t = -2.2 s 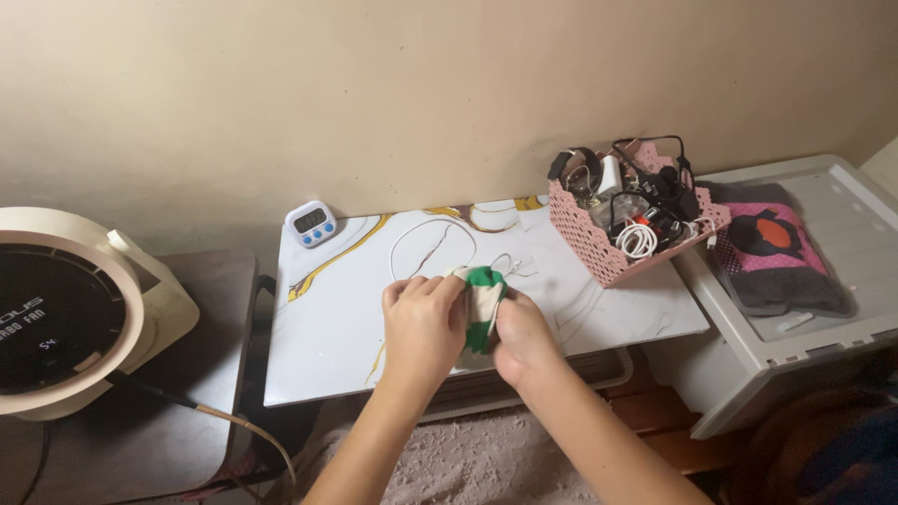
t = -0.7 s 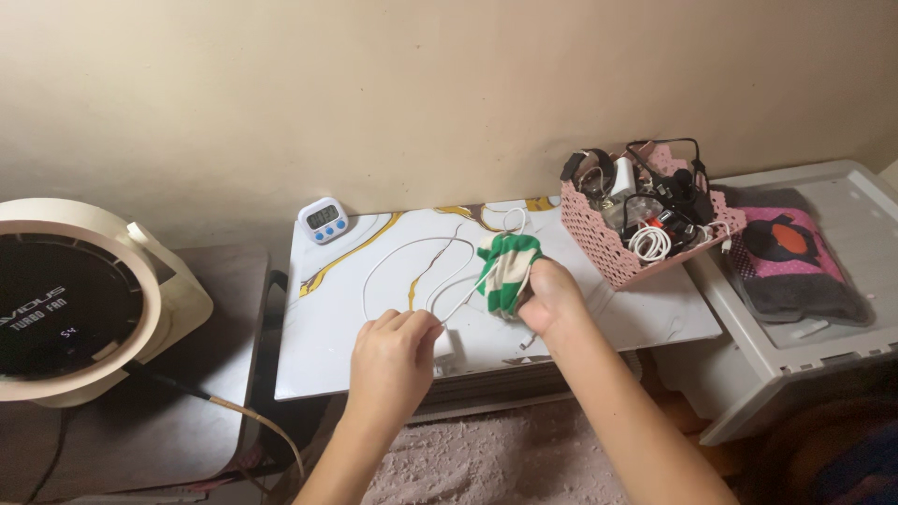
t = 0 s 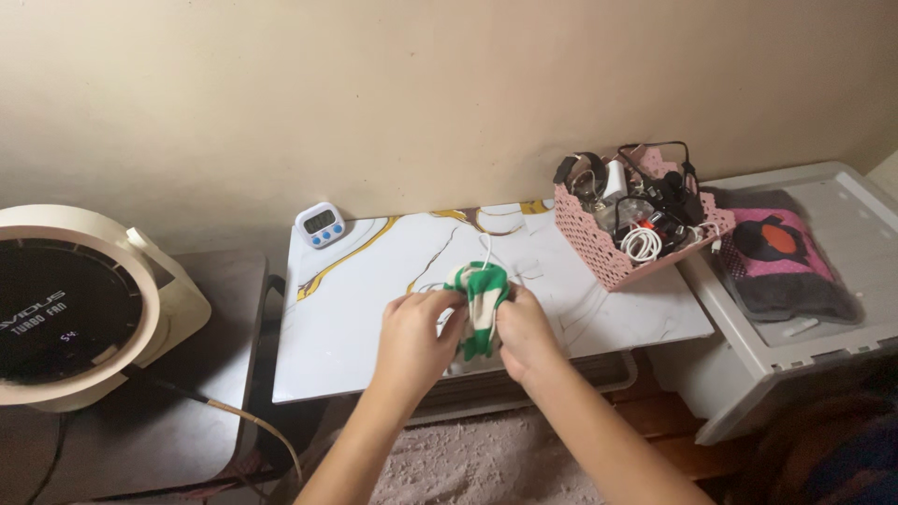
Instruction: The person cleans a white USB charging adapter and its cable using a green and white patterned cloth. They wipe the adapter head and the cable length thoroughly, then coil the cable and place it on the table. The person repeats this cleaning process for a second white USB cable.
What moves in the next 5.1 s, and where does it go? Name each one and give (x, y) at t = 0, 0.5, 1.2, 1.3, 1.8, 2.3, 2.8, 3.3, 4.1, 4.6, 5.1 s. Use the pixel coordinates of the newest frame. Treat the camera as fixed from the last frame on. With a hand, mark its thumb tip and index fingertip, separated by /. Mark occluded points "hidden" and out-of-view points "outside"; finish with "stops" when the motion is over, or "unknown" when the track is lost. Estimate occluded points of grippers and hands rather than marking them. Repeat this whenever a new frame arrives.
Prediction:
green and white cloth: (480, 304) (483, 323) (518, 268) (518, 268) (493, 282) (482, 297) (472, 329) (486, 291) (482, 292) (493, 280) (488, 302)
white USB charger with cable: (453, 325) (449, 339) (449, 324) (445, 325) (454, 333) (465, 311) (478, 280) (471, 299) (474, 296) (468, 312) (451, 330)
left hand: (462, 313)/(460, 302) (452, 302)/(450, 298) (433, 331)/(436, 333) (419, 331)/(421, 329) (454, 307)/(458, 310) (462, 311)/(460, 312) (449, 311)/(451, 309) (463, 315)/(461, 318) (467, 304)/(463, 307) (461, 322)/(457, 323) (460, 314)/(452, 287)
right hand: (483, 294)/(475, 283) (500, 287)/(479, 291) (525, 244)/(509, 240) (524, 248)/(506, 243) (504, 264)/(491, 262) (490, 272)/(474, 272) (479, 305)/(463, 307) (496, 269)/(483, 261) (489, 263)/(476, 261) (505, 256)/(493, 255) (493, 280)/(477, 280)

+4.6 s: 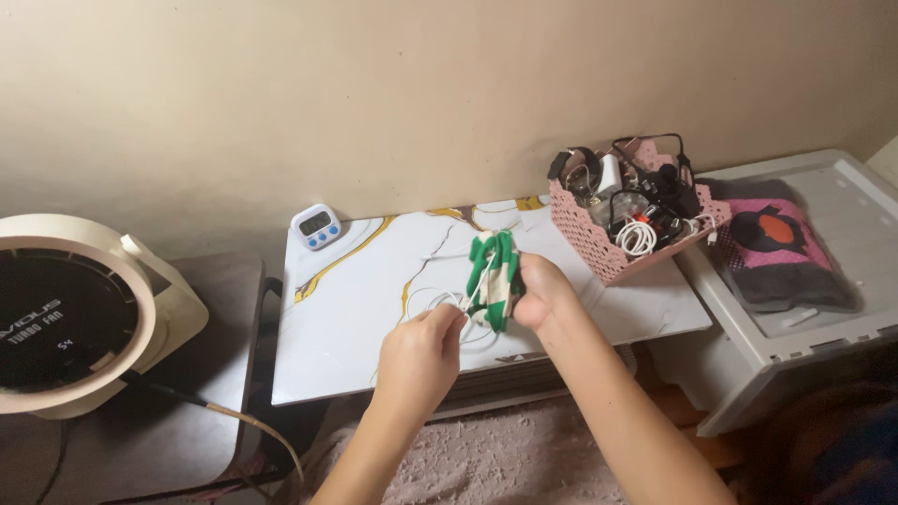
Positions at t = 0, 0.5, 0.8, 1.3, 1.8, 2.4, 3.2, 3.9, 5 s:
green and white cloth: (492, 278) (487, 301) (482, 317) (482, 305) (493, 292) (494, 294) (480, 297) (485, 292) (483, 323)
white USB charger with cable: (467, 311) (451, 330) (446, 348) (451, 375) (467, 354) (449, 360) (478, 377) (468, 345) (473, 373)
left hand: (459, 322)/(456, 323) (459, 314)/(450, 287) (467, 263)/(460, 265) (464, 287)/(464, 281) (460, 309)/(460, 308) (454, 304)/(469, 314) (475, 311)/(469, 317) (457, 330)/(458, 334) (468, 331)/(469, 331)
right hand: (503, 254)/(492, 253) (491, 278)/(476, 279) (486, 287)/(470, 286) (485, 285)/(480, 273) (513, 268)/(504, 260) (502, 265)/(490, 262) (483, 271)/(471, 280) (494, 250)/(482, 258) (488, 302)/(474, 301)

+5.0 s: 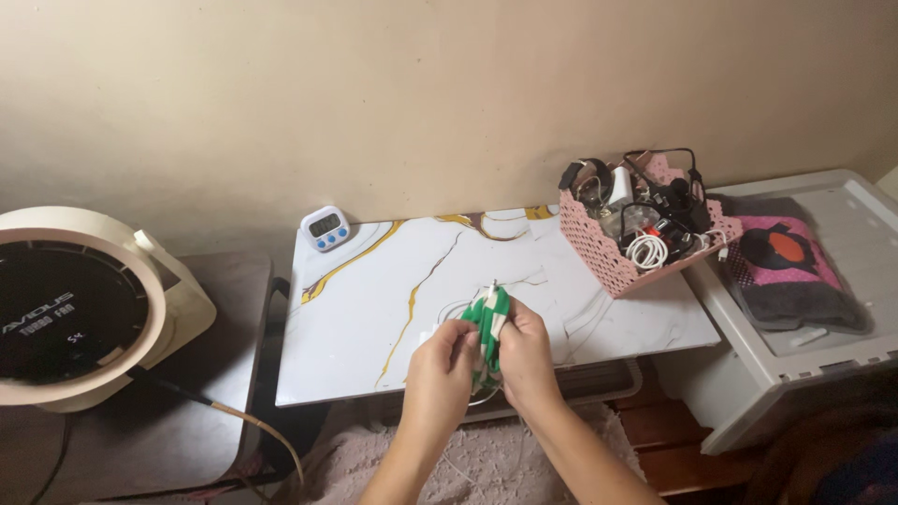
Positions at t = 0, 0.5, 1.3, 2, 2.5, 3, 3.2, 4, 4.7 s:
green and white cloth: (488, 330) (487, 323) (495, 319) (498, 316) (514, 336) (507, 331) (498, 332) (507, 329) (501, 317)
white USB charger with cable: (477, 379) (430, 339) (429, 344) (476, 381) (452, 372) (458, 397) (458, 396) (479, 391) (426, 348)
left hand: (474, 337)/(475, 337) (476, 334)/(473, 330) (486, 340)/(482, 344) (479, 328)/(479, 327) (475, 310)/(481, 319) (461, 307)/(460, 316) (451, 306)/(450, 314) (484, 320)/(490, 330) (483, 324)/(487, 332)
right hand: (494, 309)/(481, 307) (491, 305)/(477, 305) (506, 299)/(495, 290) (513, 293)/(493, 291) (534, 308)/(502, 314) (554, 296)/(513, 290) (568, 301)/(527, 299) (508, 317)/(496, 295) (499, 310)/(486, 306)

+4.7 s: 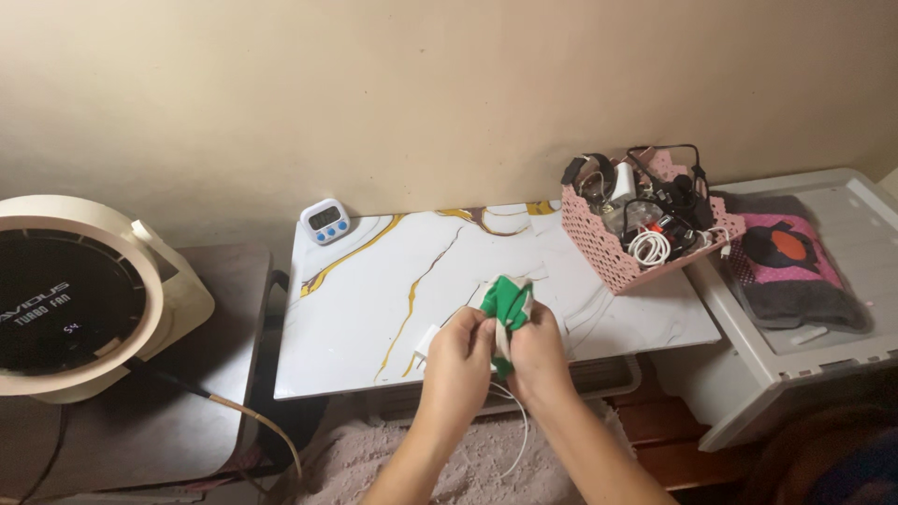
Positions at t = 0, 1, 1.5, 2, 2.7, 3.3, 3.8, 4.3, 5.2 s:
green and white cloth: (505, 314) (490, 314) (495, 328) (475, 352) (490, 356) (505, 321) (510, 338) (500, 326) (469, 333)
white USB charger with cable: (429, 344) (493, 392) (460, 354) (448, 325) (471, 305) (443, 358) (483, 369) (476, 357) (459, 357)
left hand: (487, 320)/(491, 328) (479, 309)/(487, 316) (460, 290)/(472, 292) (438, 283)/(453, 286) (472, 287)/(479, 300) (451, 287)/(460, 300) (493, 323)/(504, 334) (485, 309)/(490, 319) (456, 276)/(464, 284)
right hand: (503, 307)/(490, 302) (490, 305)/(482, 297) (493, 308)/(478, 305) (475, 338)/(460, 334) (482, 340)/(472, 346) (527, 311)/(509, 295) (503, 301)/(491, 305) (508, 286)/(488, 291) (476, 309)/(456, 314)

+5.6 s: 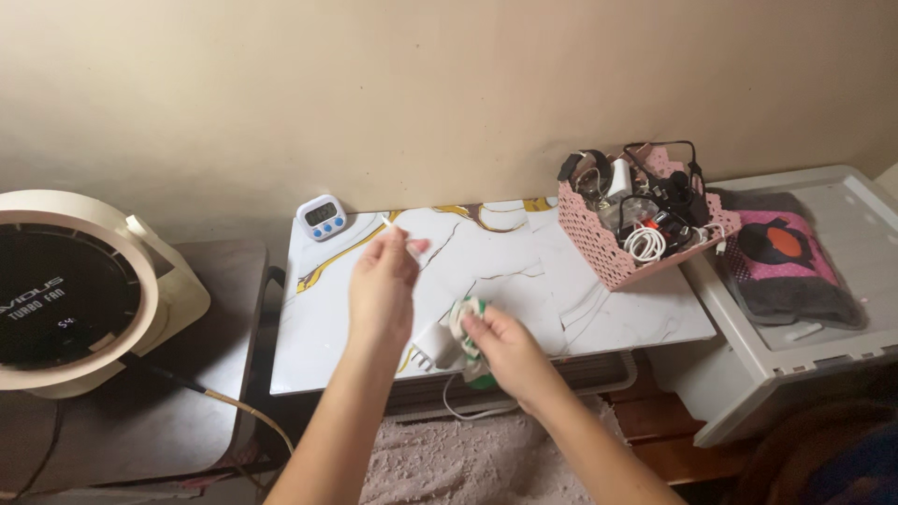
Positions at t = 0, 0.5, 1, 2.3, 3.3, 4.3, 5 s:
green and white cloth: (470, 337) (479, 319) (489, 331) (507, 301) (544, 290) stops
white USB charger with cable: (434, 344) (440, 342) (468, 343) (459, 337) (398, 315) (467, 354) (387, 326)
left hand: (395, 232)/(414, 235) (416, 242)/(433, 245) (475, 277)/(499, 284) (479, 263)/(498, 266) (387, 271)/(383, 273) (498, 322)/(510, 332) (384, 290)/(397, 295)
right hand: (468, 317)/(457, 331) (472, 301)/(463, 318) (483, 305)/(470, 315) (496, 287)/(483, 292) (460, 319)/(429, 295) (526, 304)/(518, 293) (584, 236)/(575, 241)

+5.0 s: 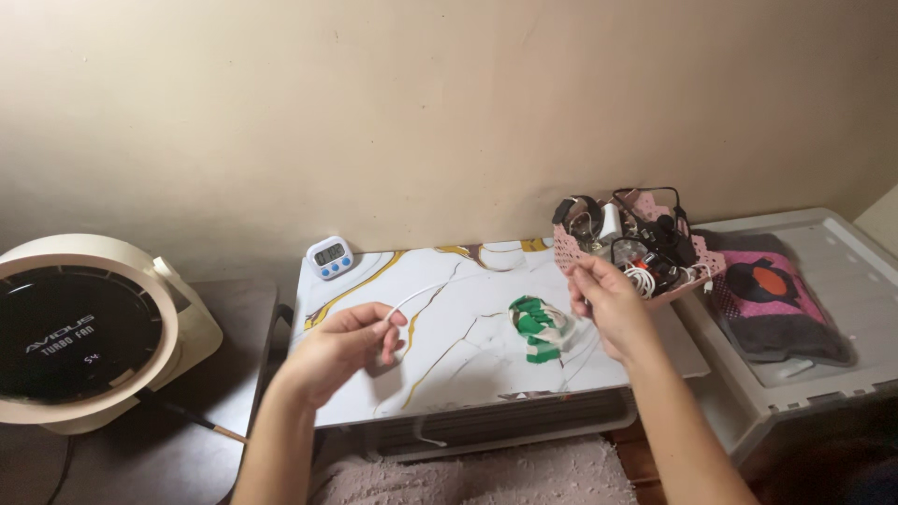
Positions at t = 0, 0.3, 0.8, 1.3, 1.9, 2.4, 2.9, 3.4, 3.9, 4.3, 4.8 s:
white USB charger with cable: (389, 358) (427, 371) (432, 409) (381, 378) (435, 334) (443, 383) (440, 328) (448, 377) (409, 295) (446, 389) (437, 316)
left hand: (387, 322)/(399, 327) (404, 301)/(420, 308) (447, 337)/(457, 368) (335, 288)/(338, 314) (437, 318)/(439, 287) (406, 310)/(437, 323) (453, 340)/(451, 332) (408, 304)/(442, 290) (428, 298)/(427, 290) (449, 331)/(454, 355) (431, 278)/(441, 284)
right hand: (575, 271)/(567, 276) (499, 330)/(500, 326) (493, 349)/(489, 342) (550, 311)/(546, 328) (458, 363)/(448, 357) (462, 337)/(457, 334) (465, 382)/(459, 372) (479, 352)/(460, 342) (445, 403)/(434, 403) (494, 297)/(491, 296) (432, 387)/(420, 393)

